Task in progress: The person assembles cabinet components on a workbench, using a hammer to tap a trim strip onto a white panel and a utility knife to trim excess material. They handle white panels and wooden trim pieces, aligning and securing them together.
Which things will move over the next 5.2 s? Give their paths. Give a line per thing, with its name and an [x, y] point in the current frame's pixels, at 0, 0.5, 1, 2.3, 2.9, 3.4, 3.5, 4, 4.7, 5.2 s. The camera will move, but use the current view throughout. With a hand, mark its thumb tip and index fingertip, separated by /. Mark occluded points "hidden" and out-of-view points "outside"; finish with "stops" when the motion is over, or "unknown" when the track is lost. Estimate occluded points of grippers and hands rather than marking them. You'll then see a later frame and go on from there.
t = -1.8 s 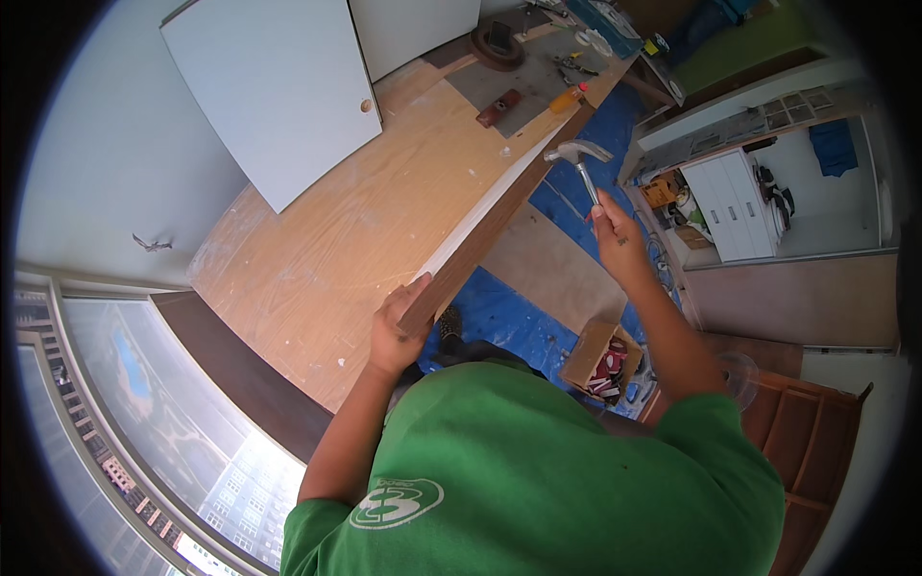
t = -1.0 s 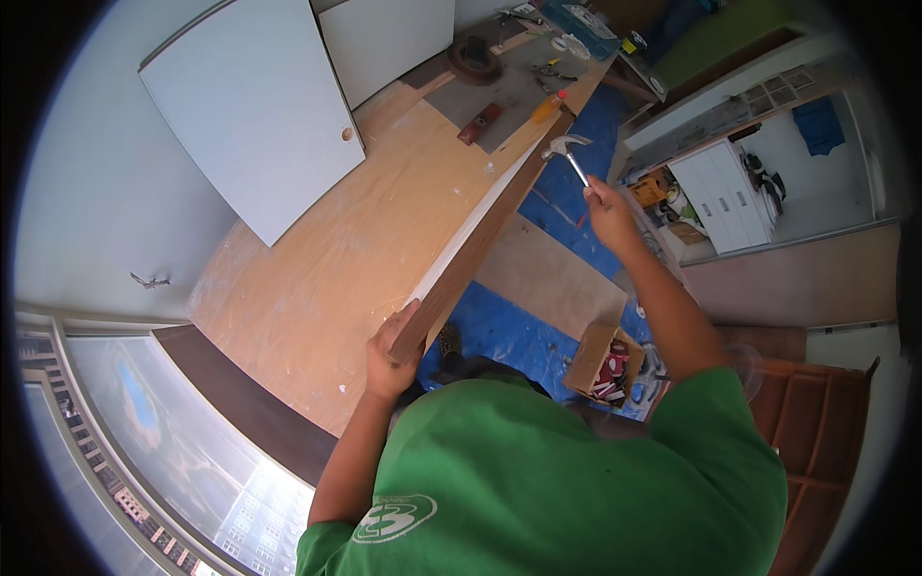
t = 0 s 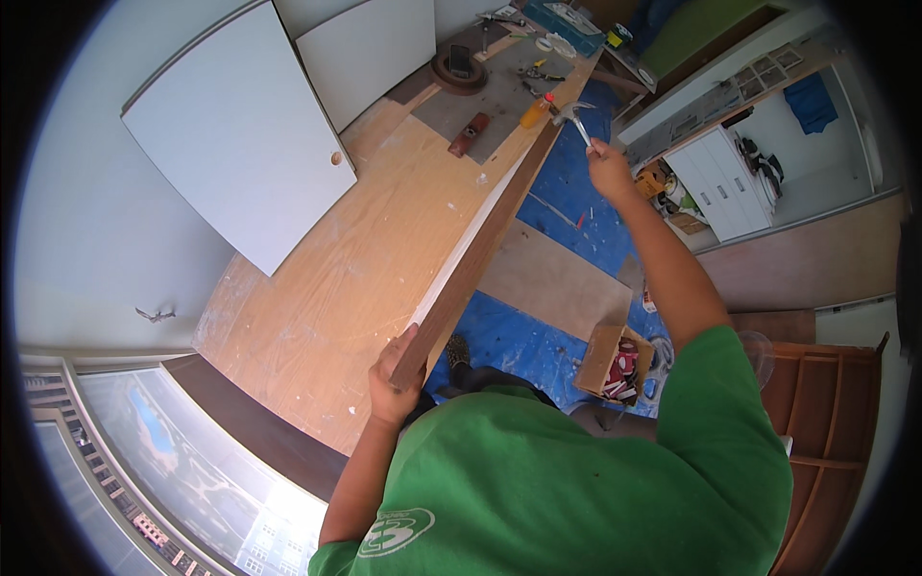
claw hammer: [582, 131] [582, 123] [580, 121] [509, 199] [436, 312] [510, 196] [500, 207] [430, 334] [421, 361] [462, 272]
white panel with brown trim strip: [478, 248] [477, 247] [476, 248] [475, 250] [477, 247] [470, 256] [465, 264] [470, 262] [464, 267] [462, 275]
left hand: [421, 360]/[415, 327] [421, 357]/[416, 331] [423, 358]/[416, 331] [433, 360]/[422, 329] [430, 354]/[419, 324] [432, 354]/[421, 323] stops
right hand: [589, 147]/[591, 140] [586, 138]/[586, 131] [586, 135]/[586, 139] [526, 212]/[540, 229] [462, 327]/[471, 351] [526, 215]/[535, 240] [520, 229]/[532, 251] [449, 359]/[472, 369] [439, 377]/[463, 387] [479, 291]/[508, 309]

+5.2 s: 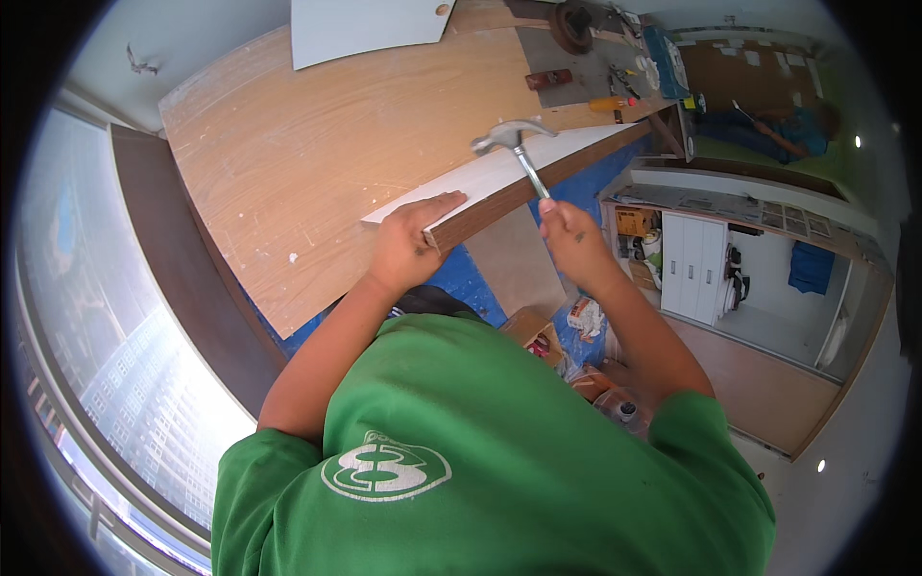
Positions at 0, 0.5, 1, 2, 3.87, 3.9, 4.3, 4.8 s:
claw hammer: [532, 173] [569, 156] [543, 154] [433, 263] [583, 153] [584, 152] [604, 139] [640, 130]
white panel with brown trim strip: [504, 180] [514, 175] [537, 169] [504, 179] [558, 172] [558, 172] [568, 157] [568, 151]
left hand: [452, 236]/[460, 197] [444, 241]/[453, 204] [430, 242]/[426, 207] [442, 243]/[453, 200] [525, 233]/[516, 143] [530, 220]/[524, 139] [505, 191]/[509, 159] [500, 190]/[499, 154]
right hand: [541, 199]/[547, 233] [577, 179]/[574, 206] [551, 181]/[543, 206] [461, 286]/[478, 297] [591, 176]/[583, 200] [590, 176]/[584, 200] [615, 157]/[612, 179] [647, 140]/[642, 158]

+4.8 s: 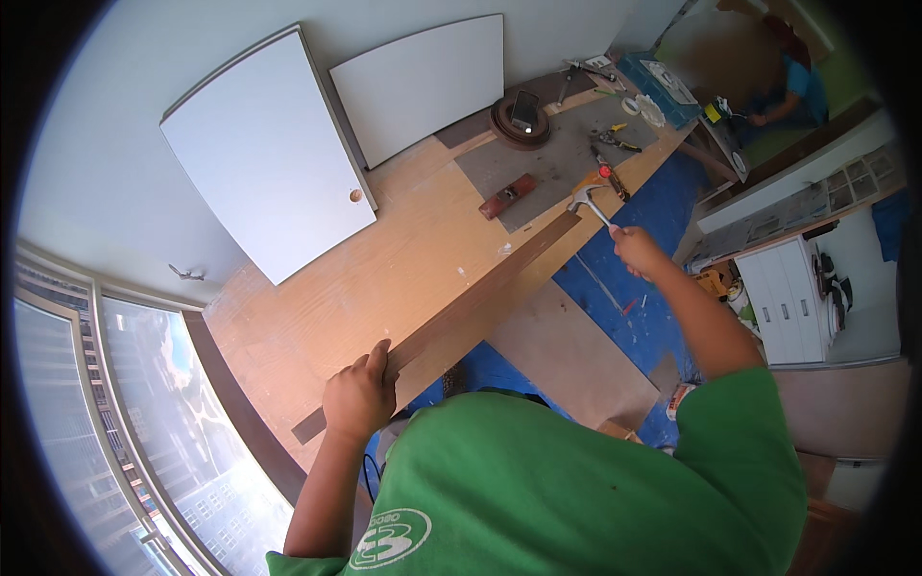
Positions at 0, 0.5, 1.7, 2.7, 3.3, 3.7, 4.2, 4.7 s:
claw hammer: [598, 215] [595, 223] [591, 218] [584, 246] [588, 220] [590, 220] [573, 243] [542, 264]
white panel with brown trim strip: [454, 314] [475, 293] [469, 298] [461, 305] [461, 304] [461, 305] [457, 307] [450, 313]
left hand: [390, 377]/[382, 345] [419, 350]/[431, 307] [414, 346]/[435, 311] [413, 348]/[435, 311] [413, 348]/[437, 311] [415, 347]/[441, 309] [414, 349]/[439, 309] [424, 351]/[440, 307]
right hand: [610, 222]/[615, 246] [604, 229]/[600, 238] [599, 226]/[604, 242] [595, 250]/[601, 265] [595, 228]/[602, 248] [601, 222]/[601, 235] [585, 243]/[591, 258] [550, 273]/[563, 285]

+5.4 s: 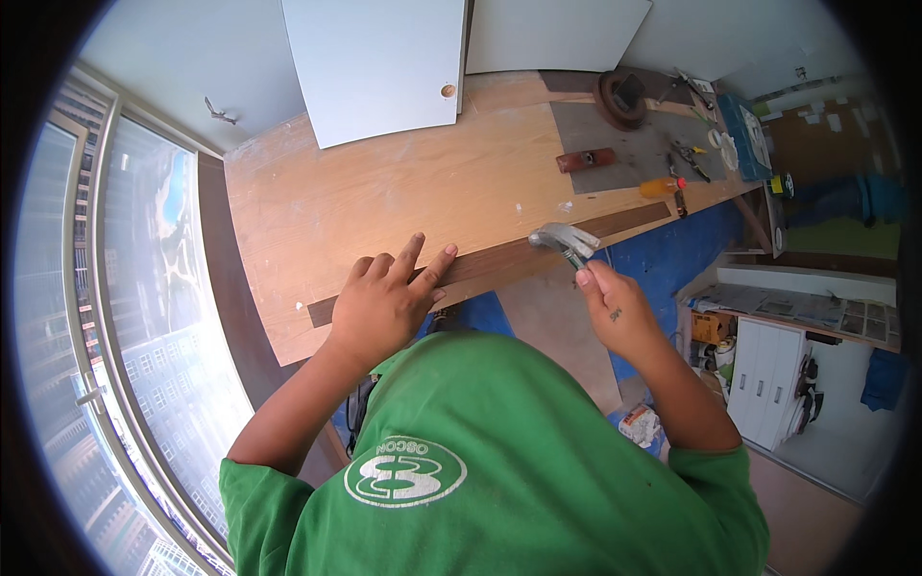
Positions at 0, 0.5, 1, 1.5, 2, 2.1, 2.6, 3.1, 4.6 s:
claw hammer: [576, 261] [505, 268] [409, 290] [324, 317] [456, 274] [576, 288] [591, 344] [627, 218] [624, 210]
white panel with brown trim strip: [497, 259] [444, 271] [450, 278] [460, 263] [500, 261] [499, 254] [534, 238] [523, 240] [492, 243]
left hand: [430, 295]/[451, 247] [365, 302]/[343, 250] [370, 308]/[339, 275] [384, 305]/[363, 288] [357, 311]/[338, 284] [347, 313]/[327, 281] [410, 293]/[423, 235] [482, 268]/[471, 249] [520, 241]/[491, 227]
right hand: [582, 273]/[590, 287] [523, 280]/[539, 290] [445, 299]/[465, 300] [376, 321]/[400, 317] [475, 287]/[478, 292] [566, 299]/[551, 302] [587, 324]/[583, 330] [605, 220]/[605, 229] [602, 251]/[602, 253]

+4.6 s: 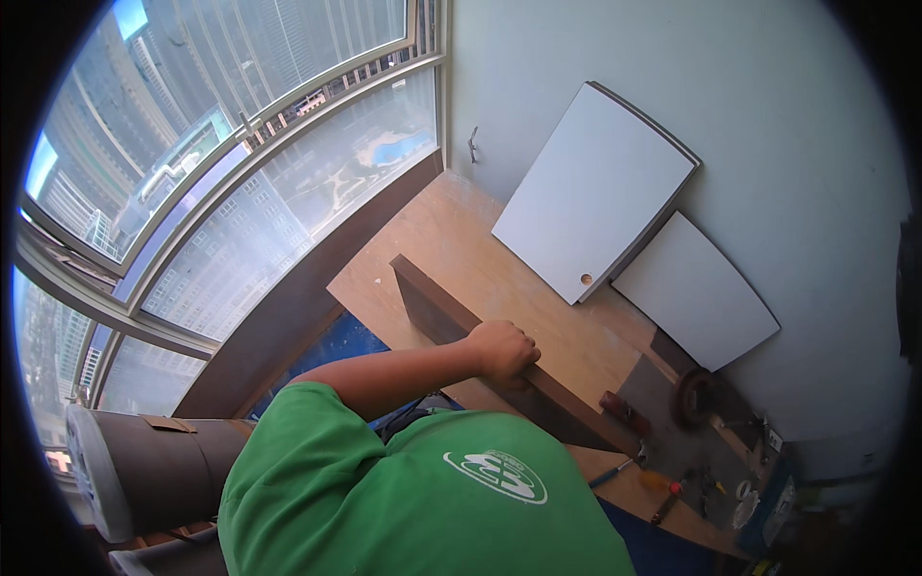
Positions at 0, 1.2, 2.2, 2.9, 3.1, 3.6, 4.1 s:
white panel with brown trim strip: [504, 370] [480, 405] [506, 318] [501, 279] [498, 287] stops
left hand: [520, 386]/[515, 362] [433, 333]/[425, 326] [404, 236]/[408, 237] [431, 202]/[415, 204] stops
right hand: [568, 484]/[568, 486] [570, 452]/[560, 458] [634, 349]/[629, 350] [660, 316]/[649, 325] [662, 308]/[653, 327] [657, 307]/[649, 326] [654, 308]/[647, 331]

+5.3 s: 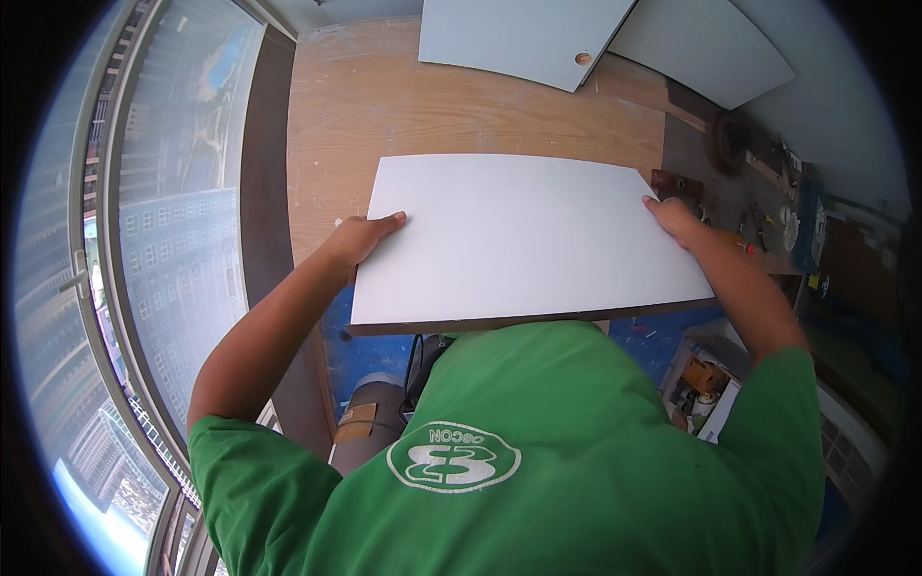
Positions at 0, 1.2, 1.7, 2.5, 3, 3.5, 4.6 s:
white panel with brown trim strip: [521, 238] [541, 229] [544, 229] [563, 224] [561, 232] stops
left hand: [405, 218]/[395, 237] [346, 181]/[362, 189] [330, 219]/[316, 230] [412, 207]/[402, 213] [404, 222]/[405, 218] [405, 229]/[399, 226] [370, 172]/[368, 180]
right hand: [643, 197]/[653, 215] [614, 247]/[612, 220] [612, 248]/[613, 224] stops

